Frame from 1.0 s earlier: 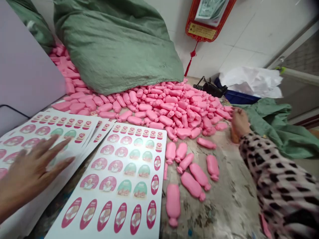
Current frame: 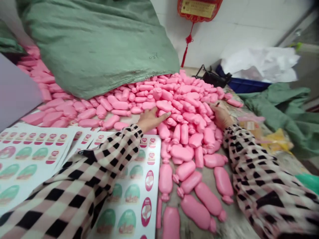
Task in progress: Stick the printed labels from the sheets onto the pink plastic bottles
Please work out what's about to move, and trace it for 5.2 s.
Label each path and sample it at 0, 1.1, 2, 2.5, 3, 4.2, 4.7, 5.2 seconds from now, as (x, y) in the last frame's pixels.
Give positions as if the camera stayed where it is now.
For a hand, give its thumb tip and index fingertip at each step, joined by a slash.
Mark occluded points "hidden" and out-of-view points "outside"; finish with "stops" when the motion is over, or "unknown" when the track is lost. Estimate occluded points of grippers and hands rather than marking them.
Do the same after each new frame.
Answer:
pink plastic bottle: hidden hidden outside outside outside (145, 216) (145, 217) (145, 218)
bunch of pink plastic bottles: (189, 129) (192, 178) (196, 168) stops
small thin metal pick: (217, 104) hidden hidden hidden hidden (156, 184) (156, 185) (156, 187)
left hand: (170, 114)/(159, 108) outside (170, 206)/(160, 189) (174, 208)/(164, 209) outside (150, 234)/(153, 204) stops
right hand: (211, 104)/(202, 106) (238, 177)/(221, 156) outside outside outside (159, 190)/(162, 188) stops

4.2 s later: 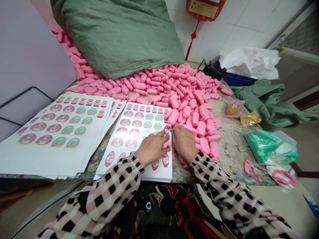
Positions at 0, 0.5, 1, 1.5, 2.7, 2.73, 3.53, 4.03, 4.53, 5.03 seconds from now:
pink plastic bottle: (165, 143) (166, 144) (166, 145) (166, 145) (166, 145) (166, 145) (166, 146) (164, 146) (153, 141) (155, 143)
oval pink label: (166, 130) (166, 130) (166, 130) (166, 130) (166, 130) (166, 130) (167, 131) (167, 131) (162, 138) (157, 142)
small thin metal pick: (171, 130) (171, 131) (171, 132) (171, 132) (171, 132) (171, 132) (170, 130) (171, 132) (166, 142) (161, 145)
left hand: (169, 149)/(169, 140) (168, 150)/(169, 138) (168, 149)/(170, 138) (168, 149)/(169, 137) (168, 149)/(170, 138) (168, 149)/(170, 138) (169, 150)/(169, 139) (167, 151)/(168, 142) (144, 124)/(157, 128) (147, 125)/(163, 129)
right hand: (173, 132)/(174, 134) (174, 133)/(173, 134) (174, 133)/(173, 135) (174, 133)/(173, 134) (173, 133)/(172, 135) (173, 133)/(172, 135) (169, 129)/(172, 132) (171, 131)/(175, 133) (168, 144)/(169, 143) (163, 145)/(165, 146)

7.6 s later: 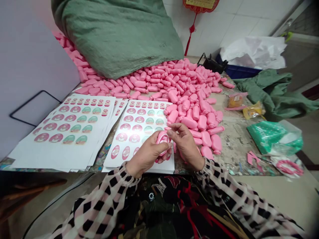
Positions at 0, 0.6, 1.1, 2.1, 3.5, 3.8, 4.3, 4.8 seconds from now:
pink plastic bottle: (162, 141) (86, 199) hidden hidden hidden hidden hidden hidden
pink plastic bottle: hidden hidden hidden (142, 152) (163, 140) stops
small thin metal pick: (172, 129) (197, 139) (187, 125) (173, 136) (172, 136) (172, 137) (171, 136) (169, 135)
left hand: (171, 144)/(171, 138) (97, 194)/(94, 198) (122, 186)/(116, 194) (154, 156)/(154, 152) (166, 146)/(165, 136) (165, 146)/(165, 136) (166, 146)/(166, 135) (167, 147)/(167, 132)
right hand: (168, 133)/(169, 128) (190, 139)/(190, 137) (187, 125)/(187, 117) (174, 138)/(170, 138) (175, 136)/(175, 137) (175, 137)/(174, 138) (175, 136)/(173, 137) (172, 134)/(174, 137)

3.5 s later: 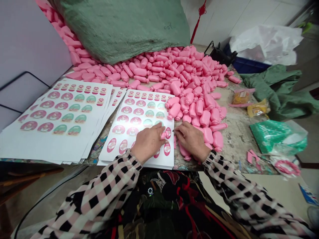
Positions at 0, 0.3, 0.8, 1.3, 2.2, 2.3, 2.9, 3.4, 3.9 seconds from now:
pink plastic bottle: (163, 135) (164, 135) (164, 135) (164, 134) (160, 135) (160, 135) (151, 137) (151, 138) (151, 144)
oval pink label: (168, 133) (168, 133) (168, 133) (167, 132) (169, 130) (171, 128) (155, 137) (167, 124) (184, 122)
small thin metal pick: (173, 131) (173, 132) (172, 131) (170, 129) (173, 130) (175, 128) (160, 134) (172, 123) (189, 121)
left hand: (166, 141)/(166, 131) (165, 141)/(166, 131) (166, 141)/(166, 129) (167, 142)/(168, 126) (165, 144)/(165, 126) (165, 145)/(164, 128) (143, 121)/(158, 125) (140, 121)/(159, 127) (136, 121)/(164, 125)
right hand: (176, 132)/(176, 132) (176, 133)/(175, 133) (176, 131)/(174, 132) (173, 129)/(175, 132) (175, 129)/(176, 132) (177, 128)/(178, 130) (161, 134)/(166, 136) (173, 124)/(177, 125) (192, 122)/(195, 124)

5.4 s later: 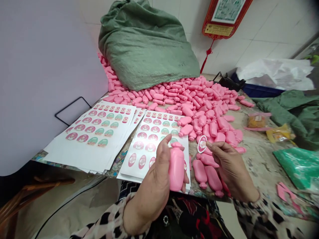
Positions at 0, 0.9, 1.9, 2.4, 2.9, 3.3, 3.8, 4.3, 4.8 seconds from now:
pink plastic bottle: (176, 167) (178, 165) (167, 158) (163, 161) (159, 158) (159, 158) (163, 158) (168, 161) (169, 162)
oval pink label: (202, 144) (204, 142) (202, 145) (202, 145) (202, 146) (203, 145) (197, 150) (174, 162) (171, 163)
small thin metal pick: (207, 144) (209, 142) (207, 144) (206, 145) (206, 145) (207, 145) (201, 148) (178, 159) (175, 159)
left hand: (167, 149)/(171, 139) (182, 176)/(160, 128) (169, 155)/(171, 142) (168, 149)/(168, 144) (156, 139)/(163, 146) (147, 135)/(167, 141) (158, 139)/(172, 143) (163, 143)/(175, 144) (162, 144)/(174, 145)
right hand: (209, 144)/(212, 147) (211, 142)/(214, 146) (209, 145)/(213, 149) (208, 145)/(213, 150) (208, 146)/(212, 150) (210, 145)/(213, 148) (203, 149)/(206, 151) (180, 160)/(184, 162) (177, 161)/(182, 163)

